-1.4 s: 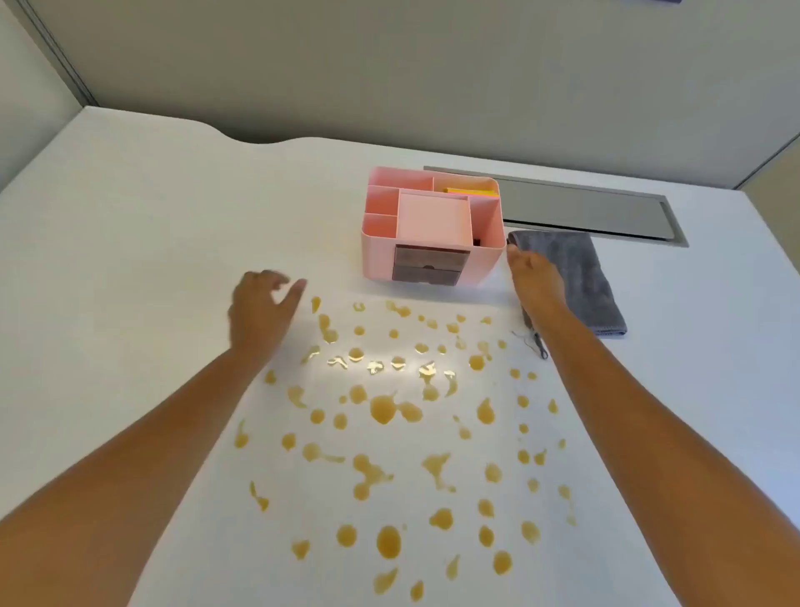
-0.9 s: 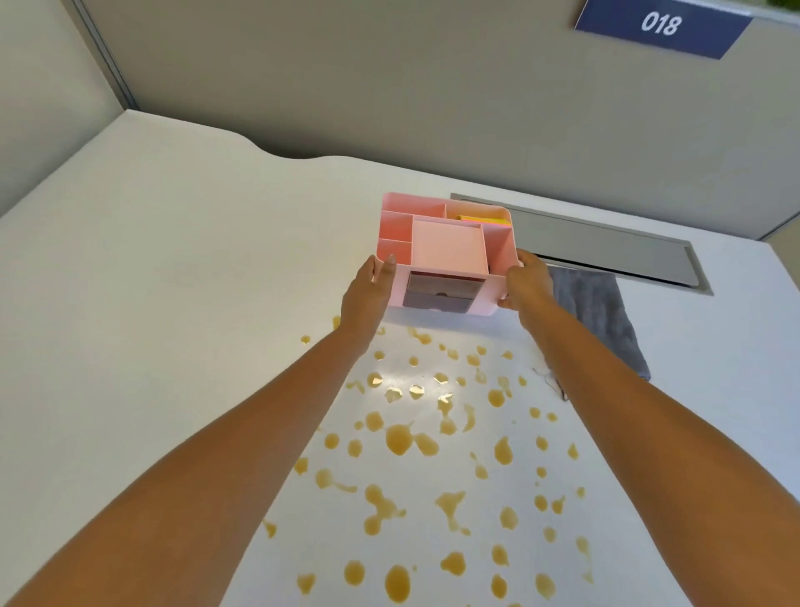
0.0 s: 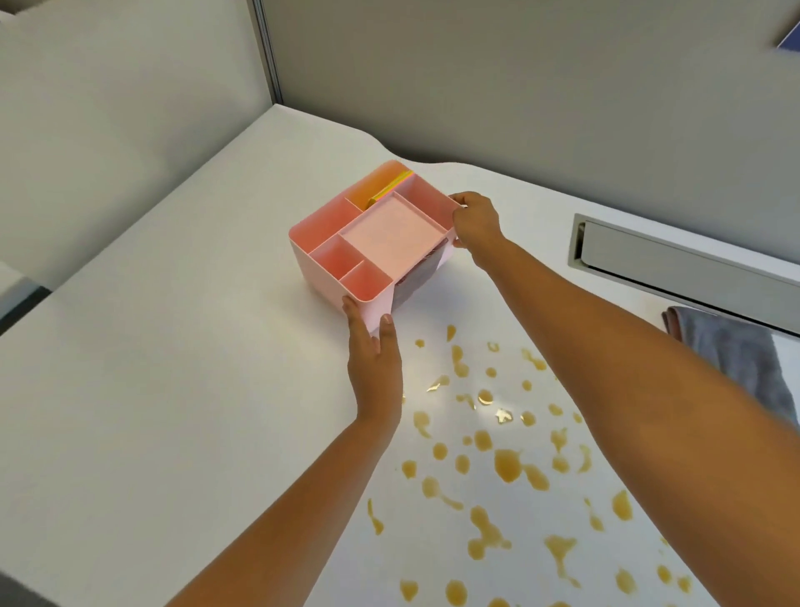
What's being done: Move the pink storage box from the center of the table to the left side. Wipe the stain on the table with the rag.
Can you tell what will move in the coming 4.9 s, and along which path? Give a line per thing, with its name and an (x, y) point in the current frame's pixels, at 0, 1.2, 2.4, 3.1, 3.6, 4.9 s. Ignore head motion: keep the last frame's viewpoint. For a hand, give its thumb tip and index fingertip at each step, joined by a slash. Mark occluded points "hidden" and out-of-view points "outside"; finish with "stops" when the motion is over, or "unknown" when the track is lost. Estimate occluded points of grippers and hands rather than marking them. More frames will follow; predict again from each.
gray rag: (735, 363) (736, 382) (568, 343) (457, 377) (706, 454) (537, 482)
left hand: (383, 313)/(346, 290) (374, 370)/(358, 337) (337, 376)/(345, 351) (333, 374)/(342, 351) stops
right hand: (458, 213)/(443, 203) (681, 381)/(715, 357) (524, 323)/(537, 308) (404, 397)/(410, 349) (655, 420)/(671, 392) (483, 470)/(496, 429)

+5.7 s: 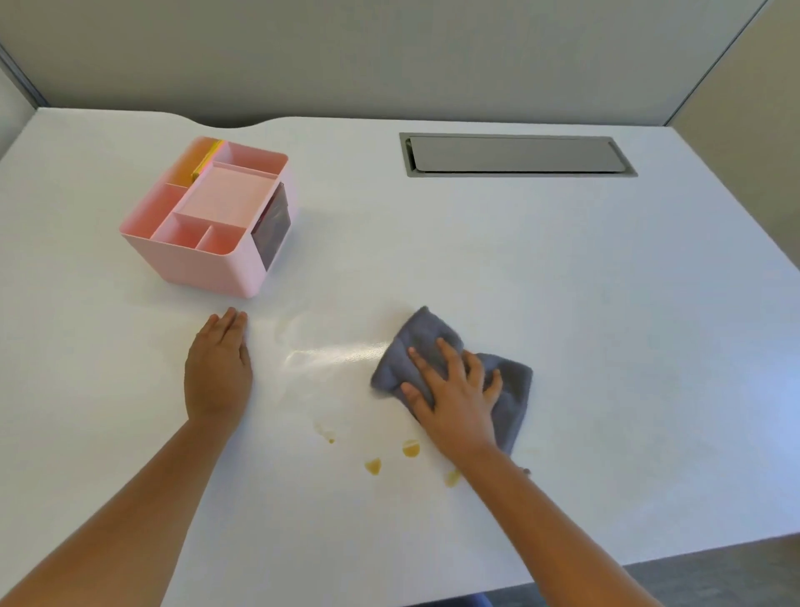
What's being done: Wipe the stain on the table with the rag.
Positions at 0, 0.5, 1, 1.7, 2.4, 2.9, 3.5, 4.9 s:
gray rag: (452, 380) (428, 444) (601, 406) (336, 398) (360, 306) (436, 265) (349, 336) (396, 315)
left hand: (234, 343)/(236, 320) (234, 344)/(237, 319) (234, 345)/(237, 319) (242, 330)/(227, 305) (236, 349)/(237, 322) stops
right hand: (406, 384)/(413, 351) (383, 479)/(381, 441) (548, 393)/(565, 368) (282, 432)/(280, 390) (308, 313)/(317, 282) (394, 269)/(401, 246) (310, 362)/(293, 331) (359, 317)/(362, 290)

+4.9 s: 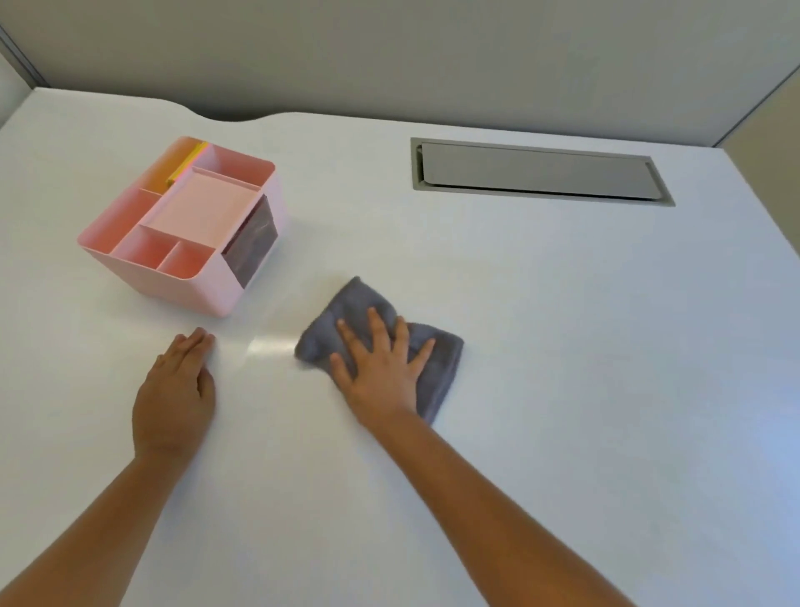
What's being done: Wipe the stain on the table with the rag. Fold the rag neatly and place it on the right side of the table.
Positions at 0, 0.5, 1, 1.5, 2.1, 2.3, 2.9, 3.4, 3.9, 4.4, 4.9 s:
gray rag: (379, 349) (481, 359) (566, 421) (406, 512) (670, 497) (571, 512) (419, 390) (458, 385) (465, 388) (497, 303) (535, 247)
left hand: (196, 373)/(204, 342) (195, 373)/(205, 341) (195, 371)/(206, 341) (194, 370)/(209, 340) (196, 370)/(207, 341) (194, 374)/(207, 342) (196, 371)/(201, 337) (304, 379)/(291, 361) (447, 400)/(447, 421) (475, 324)/(457, 327) (505, 258)/(492, 244)
right hand: (335, 353)/(344, 320) (448, 364)/(448, 332) (518, 408)/(538, 376) (372, 553)/(367, 508) (630, 468)/(652, 447) (521, 486)/(549, 455) (381, 396)/(395, 367) (508, 352)/(521, 344) (504, 363)/(502, 359) (550, 281)/(552, 273) (587, 229)/(585, 226)

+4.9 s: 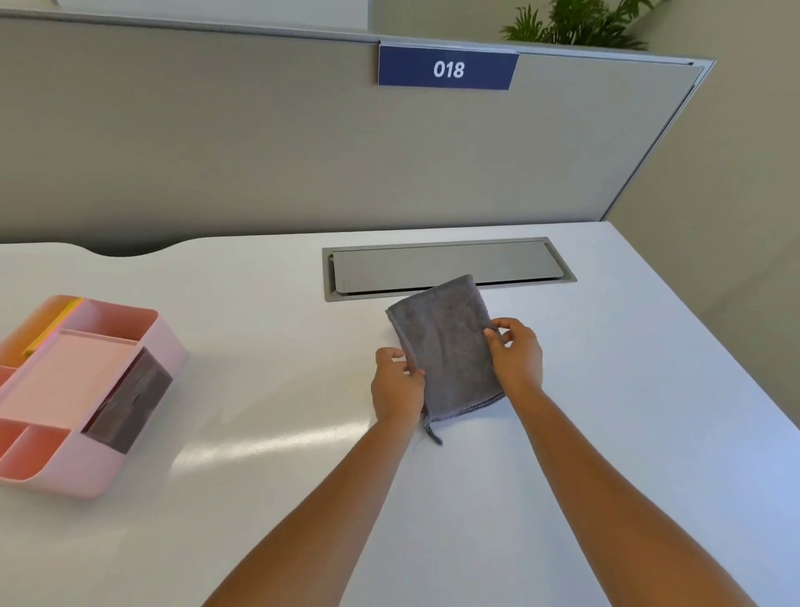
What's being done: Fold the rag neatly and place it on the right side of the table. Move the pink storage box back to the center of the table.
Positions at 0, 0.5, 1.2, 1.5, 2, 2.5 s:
pink storage box: (72, 392) (72, 392) (72, 392) (74, 394) (285, 324) (311, 325)
gray rag: (446, 349) (456, 350) (467, 349) stops
left hand: (416, 368)/(401, 354) (379, 401)/(374, 383) (2, 448)/outside (35, 452)/outside (206, 354)/(213, 326) (234, 346)/(240, 317)
right hand: (491, 326)/(490, 321) (470, 345)/(477, 321) (154, 318)/(169, 302) (159, 326)/(171, 325) (357, 316)/(367, 329) (381, 322)/(385, 333)

